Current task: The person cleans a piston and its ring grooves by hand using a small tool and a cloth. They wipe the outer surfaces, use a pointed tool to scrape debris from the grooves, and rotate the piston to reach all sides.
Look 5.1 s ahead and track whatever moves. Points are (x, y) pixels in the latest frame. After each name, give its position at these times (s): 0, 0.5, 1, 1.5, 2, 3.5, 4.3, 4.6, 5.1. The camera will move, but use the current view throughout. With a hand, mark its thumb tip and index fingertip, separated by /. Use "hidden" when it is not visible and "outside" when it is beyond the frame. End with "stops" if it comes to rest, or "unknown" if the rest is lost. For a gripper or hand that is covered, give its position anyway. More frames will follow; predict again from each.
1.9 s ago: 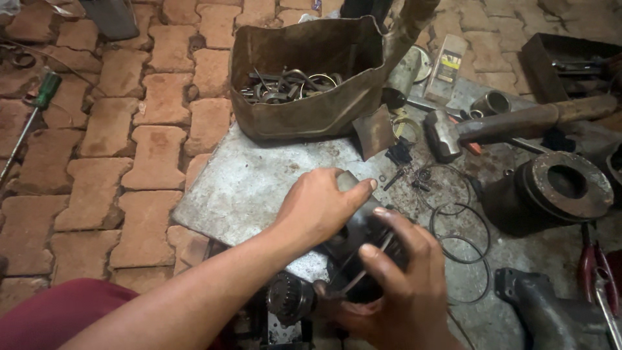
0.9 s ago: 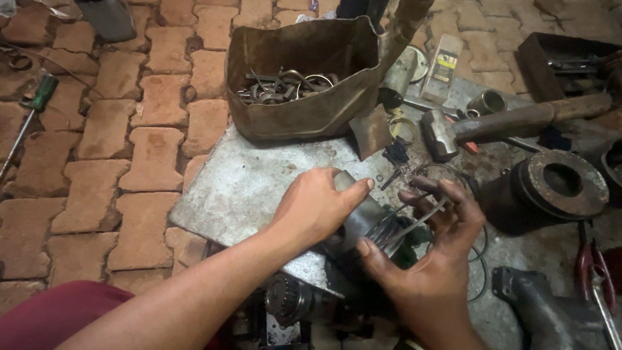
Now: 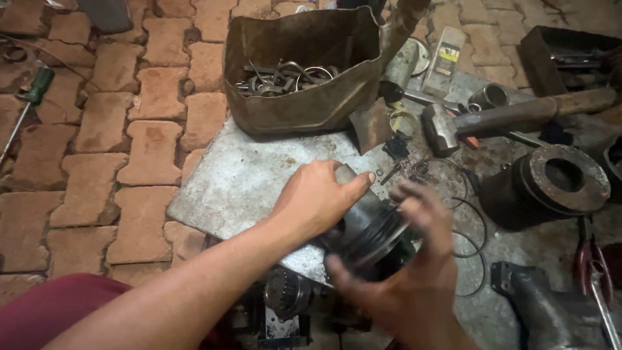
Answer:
dark metal piston: (362, 220) (363, 216) (360, 225) (359, 221) (354, 225) (350, 228) (357, 222) stops
thin metal piston ring: (381, 246) (400, 235) (387, 244) (410, 222) (357, 258) (356, 259) (367, 244) (341, 260) (360, 254)
left hand: (367, 178)/(346, 193) (378, 198)/(362, 197) (373, 192)/(346, 205) (377, 190)/(338, 201) (373, 189)/(345, 201) (370, 188)/(341, 197) (376, 195)/(341, 192) stops
right hand: (331, 260)/(404, 211) (347, 258)/(435, 190) (336, 257)/(415, 199) (355, 240)/(444, 176) (316, 270)/(379, 226) (316, 269)/(382, 223) (329, 253)/(399, 211) (308, 275)/(344, 244) (321, 264)/(376, 222)

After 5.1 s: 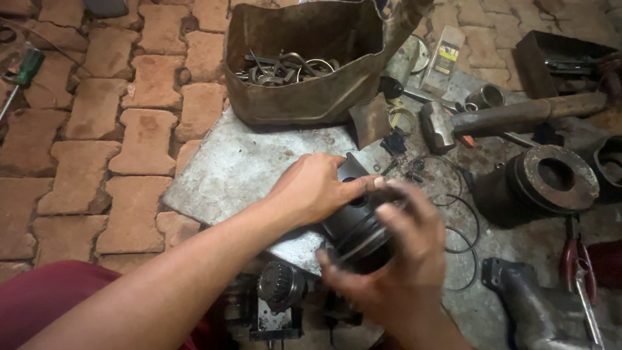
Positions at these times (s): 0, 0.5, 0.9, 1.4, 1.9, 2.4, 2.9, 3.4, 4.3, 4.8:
thin metal piston ring: (363, 243) (383, 235) (381, 225) (335, 245) (395, 221) (347, 247) (375, 226) (346, 256) (327, 259) (357, 248)
left hand: (380, 184)/(340, 184) (380, 185)/(341, 186) (381, 183)/(340, 182) (361, 193)/(383, 176) (361, 177)/(335, 179) (363, 168)/(337, 176) (364, 169)/(341, 169) (362, 168)/(339, 168) (362, 166)/(339, 173) (363, 173)/(338, 179)
right hand: (323, 253)/(382, 211) (337, 241)/(416, 189) (340, 245)/(408, 195) (309, 272)/(329, 237) (340, 247)/(430, 176) (315, 266)/(361, 225) (330, 244)/(407, 186) (309, 274)/(361, 235) (297, 281)/(338, 233) (316, 261)/(384, 219)

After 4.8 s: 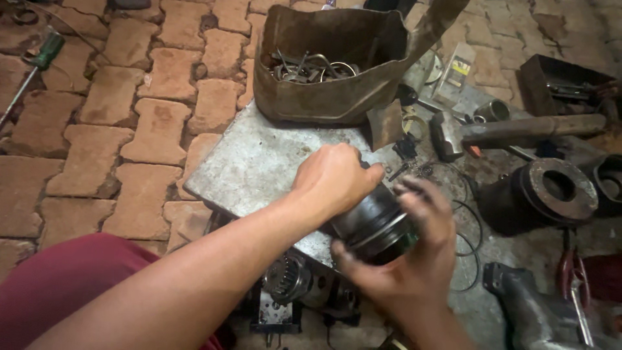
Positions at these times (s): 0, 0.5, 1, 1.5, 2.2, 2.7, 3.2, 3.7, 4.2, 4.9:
dark metal piston: (367, 214) (372, 207) (358, 212) (366, 209) (357, 212) (357, 205) (351, 212) (353, 209) (345, 205) (340, 203)
thin metal piston ring: (379, 231) (400, 219) (347, 244) (335, 250) (375, 227) (369, 227) (338, 250) (376, 234) (343, 241) (343, 236)
left hand: (377, 169)/(351, 175) (384, 170)/(349, 166) (378, 165)/(351, 162) (381, 165)/(352, 166) (369, 166)/(344, 168) (367, 166)/(344, 166) (371, 162)/(346, 162) (365, 165)/(339, 161) (365, 156)/(342, 156) (311, 151)/(289, 149)
right hand: (336, 245)/(408, 202) (347, 236)/(434, 186) (312, 264)/(361, 219) (301, 272)/(335, 236) (330, 242)/(406, 198) (327, 237)/(399, 202) (297, 266)/(344, 232) (324, 249)/(409, 193) (305, 261)/(352, 224) (310, 265)/(377, 203)

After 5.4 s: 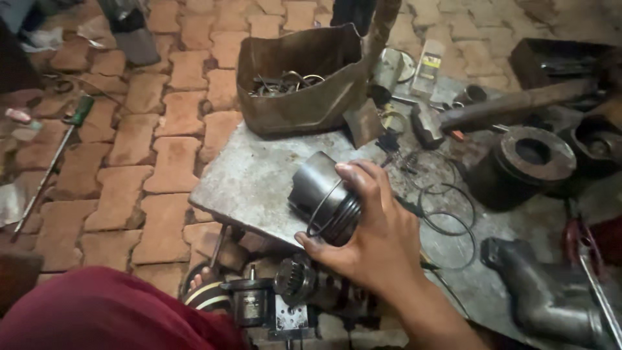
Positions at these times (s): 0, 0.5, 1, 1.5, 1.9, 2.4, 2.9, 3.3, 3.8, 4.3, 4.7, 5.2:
dark metal piston: (327, 197) (331, 191) (332, 187) (336, 190) (339, 189) (340, 192) (341, 194) (337, 197) stops
thin metal piston ring: (327, 206) (330, 200) (331, 203) (339, 200) (348, 196) (342, 189) (334, 190) (319, 209) (315, 215) (315, 219) (321, 209) (323, 206)
left hand: (311, 272)/(300, 272) (317, 250)/(304, 250) (311, 234)/(300, 235) (307, 221)/(292, 223) (325, 147)/(321, 159) (339, 158)/(334, 173) (337, 158)/(331, 169) (338, 156)/(327, 167) (341, 154)/(321, 159) (338, 153)/(328, 171) (343, 163)/(325, 165) (341, 160)/(324, 169)
right hand: (303, 236)/(346, 162) (307, 233)/(348, 159) (308, 235)/(349, 160) (315, 232)/(360, 157) (320, 228)/(371, 150) (313, 218)/(358, 149) (308, 213)/(353, 153) (296, 235)/(317, 185) (297, 242)/(308, 198) (293, 240)/(304, 200) (296, 229)/(330, 179) (297, 223)/(327, 176)

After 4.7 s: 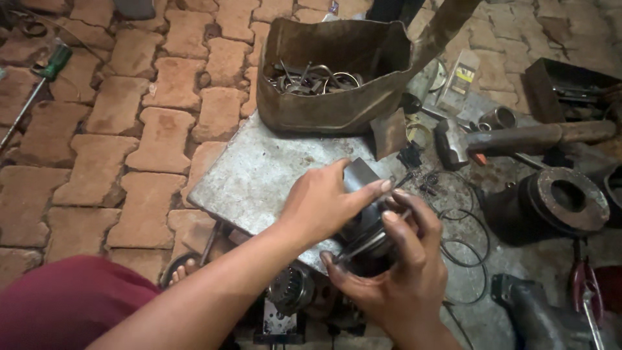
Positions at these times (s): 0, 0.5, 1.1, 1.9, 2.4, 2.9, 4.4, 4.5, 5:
thin metal piston ring: (365, 243) (371, 241) (355, 249) (399, 231) (352, 247) (361, 242) (361, 255) stops
left hand: (385, 184)/(355, 177) (378, 176)/(351, 180) (379, 176)/(347, 178) (382, 182)/(349, 187) (381, 182)/(350, 191) (380, 188)/(350, 187) (378, 189)/(355, 179) (379, 191)/(357, 182) (379, 189)/(356, 187)
right hand: (324, 255)/(391, 216) (327, 249)/(390, 213) (311, 267)/(356, 230) (346, 251)/(427, 194) (317, 262)/(367, 223) (327, 246)/(379, 216) (319, 265)/(375, 233) (316, 263)/(368, 235) (317, 268)/(365, 243)

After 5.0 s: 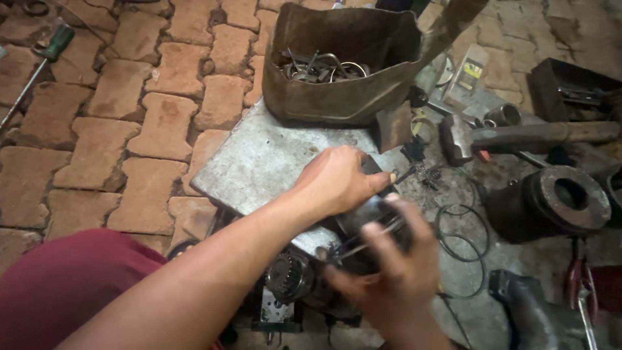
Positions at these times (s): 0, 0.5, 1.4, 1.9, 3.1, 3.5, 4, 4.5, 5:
thin metal piston ring: (364, 243) (379, 238) (383, 242) (384, 230) (393, 233) (352, 249) (375, 237) (365, 242) (353, 244)
left hand: (386, 179)/(362, 177) (387, 179)/(360, 183) (392, 179)/(360, 182) (379, 164)/(357, 164) (382, 164)/(356, 163) (381, 157)/(358, 160) stops
right hand: (322, 254)/(374, 228) (337, 244)/(401, 211) (336, 251)/(420, 208) (338, 238)/(415, 195) (337, 239)/(428, 197) (316, 257)/(367, 225) (334, 247)/(405, 212) (331, 251)/(386, 221) (322, 276)/(359, 244)

